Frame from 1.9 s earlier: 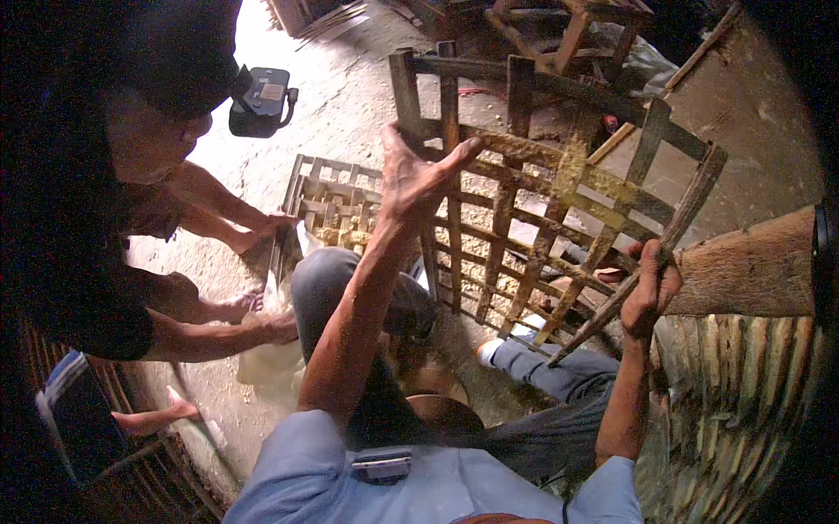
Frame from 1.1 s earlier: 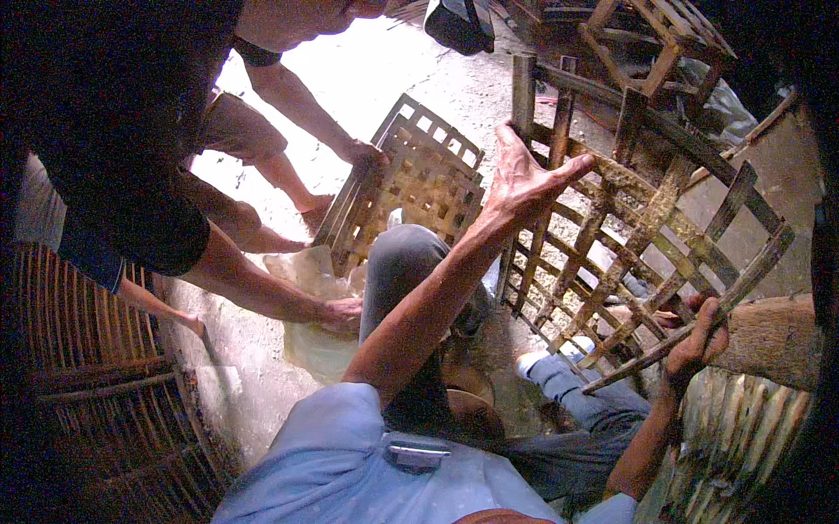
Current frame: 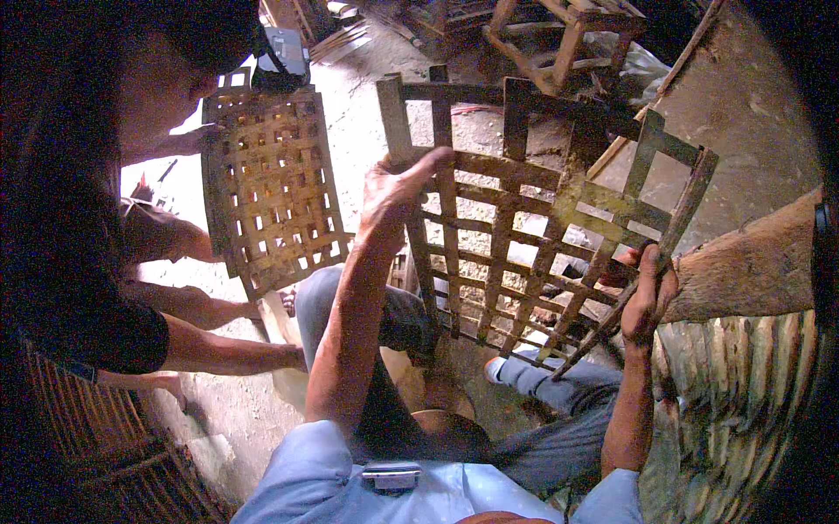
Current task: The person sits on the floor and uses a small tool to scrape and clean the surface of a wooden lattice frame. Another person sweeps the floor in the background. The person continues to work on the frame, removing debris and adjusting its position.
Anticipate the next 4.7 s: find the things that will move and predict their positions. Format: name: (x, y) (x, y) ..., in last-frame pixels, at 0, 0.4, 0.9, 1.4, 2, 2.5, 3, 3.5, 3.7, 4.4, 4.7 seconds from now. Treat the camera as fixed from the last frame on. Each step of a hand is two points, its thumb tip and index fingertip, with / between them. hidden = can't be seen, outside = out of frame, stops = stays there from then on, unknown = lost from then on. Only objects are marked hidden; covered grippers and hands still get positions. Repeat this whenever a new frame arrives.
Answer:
woven bamboo lattice frame: (544, 229) (512, 210) (514, 207) (528, 227) (520, 235) (530, 239) (549, 209) (556, 208) (560, 212) (573, 218) (580, 201)
left hand: (445, 152)/(431, 158) (425, 165)/(416, 175) (461, 198)/(469, 191) (479, 193)/(483, 194) (450, 182)/(458, 187) (406, 173)/(420, 168) (504, 225)/(476, 165) (513, 214)/(508, 184) (500, 217)/(503, 192) (487, 206)/(498, 190) (489, 206)/(484, 198)
right hand: (649, 248)/(632, 252) (608, 248)/(626, 227) (559, 253)/(577, 220) (497, 282)/(525, 227) (579, 240)/(607, 205) (631, 241)/(620, 236) (614, 262)/(613, 290) (621, 259)/(621, 263) (629, 257)/(624, 255) (634, 269)/(633, 262) (655, 264)/(644, 288)

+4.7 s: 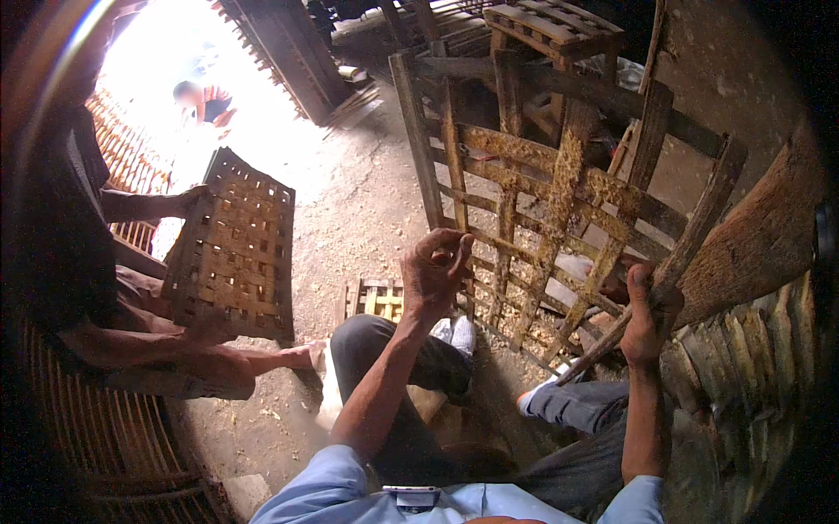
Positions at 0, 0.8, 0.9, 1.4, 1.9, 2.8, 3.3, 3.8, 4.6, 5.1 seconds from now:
woven bamboo lattice frame: (551, 223) (529, 235) (527, 239) (533, 235) (536, 241) (521, 243) (519, 244) (517, 242) (523, 249) (527, 245)
left hand: (471, 243)/(467, 237) (469, 232)/(488, 250) (466, 234)/(483, 250) (483, 239)/(491, 250) (487, 246)/(492, 254) (461, 230)/(484, 254) (462, 233)/(483, 246) (464, 232)/(485, 248) (469, 232)/(489, 240) (471, 229)/(490, 242)
right hand: (634, 267)/(631, 295) (610, 286)/(610, 277) (605, 290)/(603, 277) (612, 291)/(616, 277) (617, 291)/(614, 286) (594, 292)/(589, 283) (589, 288)/(572, 277) (589, 298)/(585, 283) (596, 297)/(594, 286) (597, 287)/(594, 284)

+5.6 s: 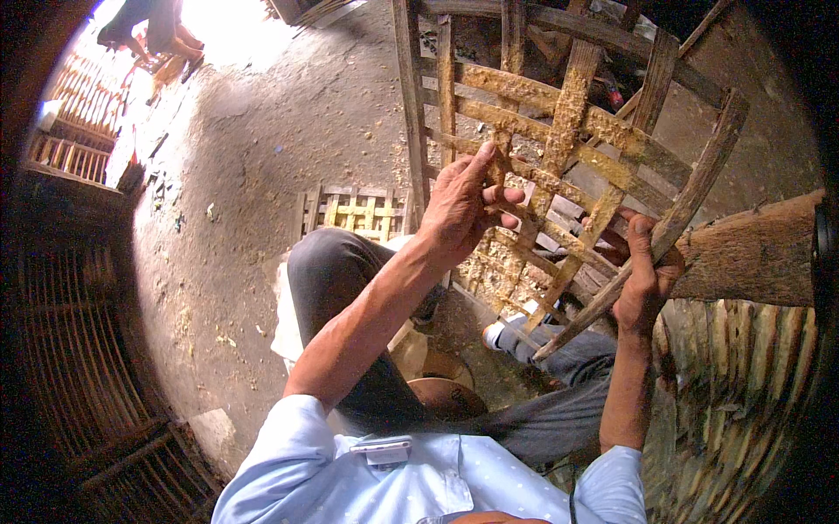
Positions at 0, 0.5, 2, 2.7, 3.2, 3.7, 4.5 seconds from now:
woven bamboo lattice frame: (551, 168) (547, 161) (555, 173) (544, 171) (547, 168) (543, 167) (582, 155)
left hand: (487, 147)/(501, 161) (454, 139)/(477, 150) (523, 184)/(506, 167) (530, 184)/(541, 199) (529, 183)/(544, 202) (540, 191)/(540, 206) (533, 192)/(538, 189)
right hand: (635, 224)/(630, 220) (633, 229)/(629, 225) (639, 218)/(629, 214) (615, 227)/(602, 224) (618, 231)/(606, 228) (616, 235)/(604, 227) (661, 221)/(650, 208)

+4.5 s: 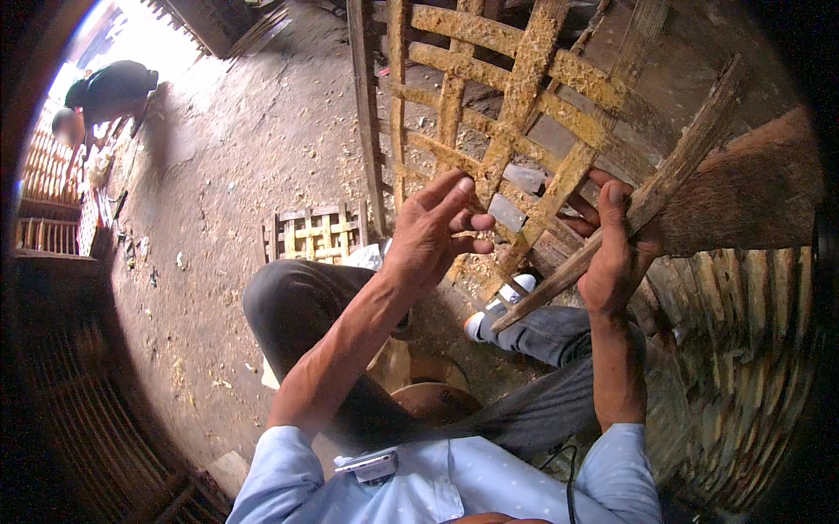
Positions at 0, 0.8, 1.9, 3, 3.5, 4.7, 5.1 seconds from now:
woven bamboo lattice frame: (509, 131) (502, 131) (494, 142) (537, 141) (525, 150) stops
left hand: (464, 182)/(474, 176) (444, 175)/(462, 192) (494, 204)/(481, 212) (427, 168)/(430, 160) (409, 160)/(426, 152) (440, 168)/(449, 184) (452, 189)/(433, 180)
right hand: (610, 184)/(598, 171) (603, 184)/(586, 177) (591, 186)/(570, 181) (660, 176)/(635, 157) (667, 177)/(638, 158) (677, 179)/(649, 160) (677, 177)/(647, 156)

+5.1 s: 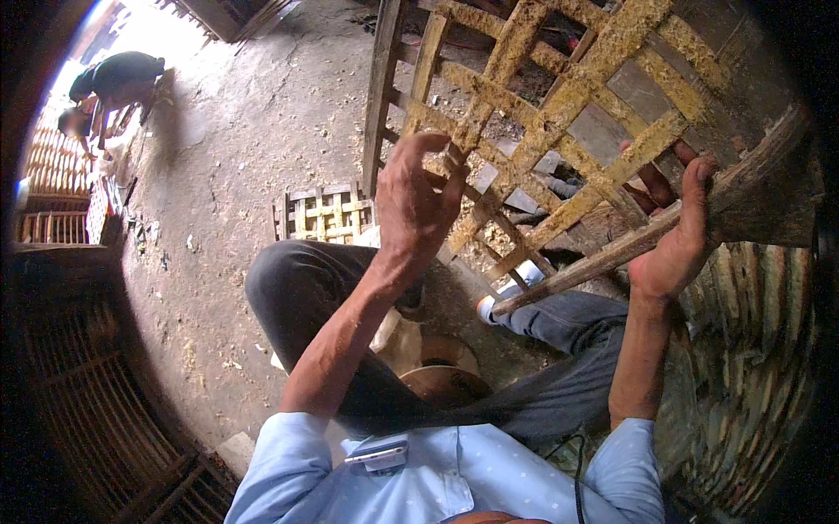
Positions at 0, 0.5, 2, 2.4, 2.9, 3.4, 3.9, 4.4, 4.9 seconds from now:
woven bamboo lattice frame: (551, 131) (541, 126) (543, 111) (534, 106) (540, 108) (552, 109) (562, 103) (541, 104) (542, 104)
left hand: (467, 166)/(446, 157) (476, 156)/(488, 161) (439, 139)/(450, 132) (433, 135)/(446, 149) (474, 174)/(463, 184) (472, 159)/(472, 174) (473, 169)/(465, 173) (469, 178)/(455, 177) (473, 179)/(469, 178)
right hand: (703, 164)/(672, 140) (684, 167)/(658, 148) (693, 207)/(708, 174) (678, 212)/(693, 176) (673, 213)/(686, 177) (697, 211)/(715, 181) (707, 215)/(724, 189) (687, 208)/(700, 176) (690, 205)/(694, 182)

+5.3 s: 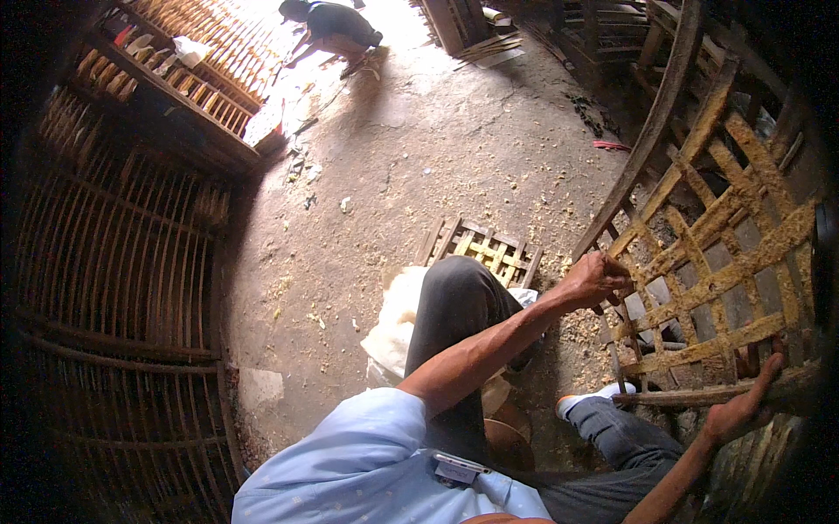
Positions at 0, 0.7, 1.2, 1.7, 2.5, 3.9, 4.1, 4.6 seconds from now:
left hand: (631, 282)/(628, 287) (631, 278)/(628, 285) (631, 286)/(624, 289) (633, 295)/(627, 290) (610, 291)/(604, 286) (623, 298)/(617, 279) (618, 296)/(605, 287) (619, 289)/(619, 278)
right hand: (766, 377)/(776, 355) (765, 374)/(780, 351) (764, 381)/(779, 354) (766, 379)/(777, 354) (770, 369)/(785, 346) stops

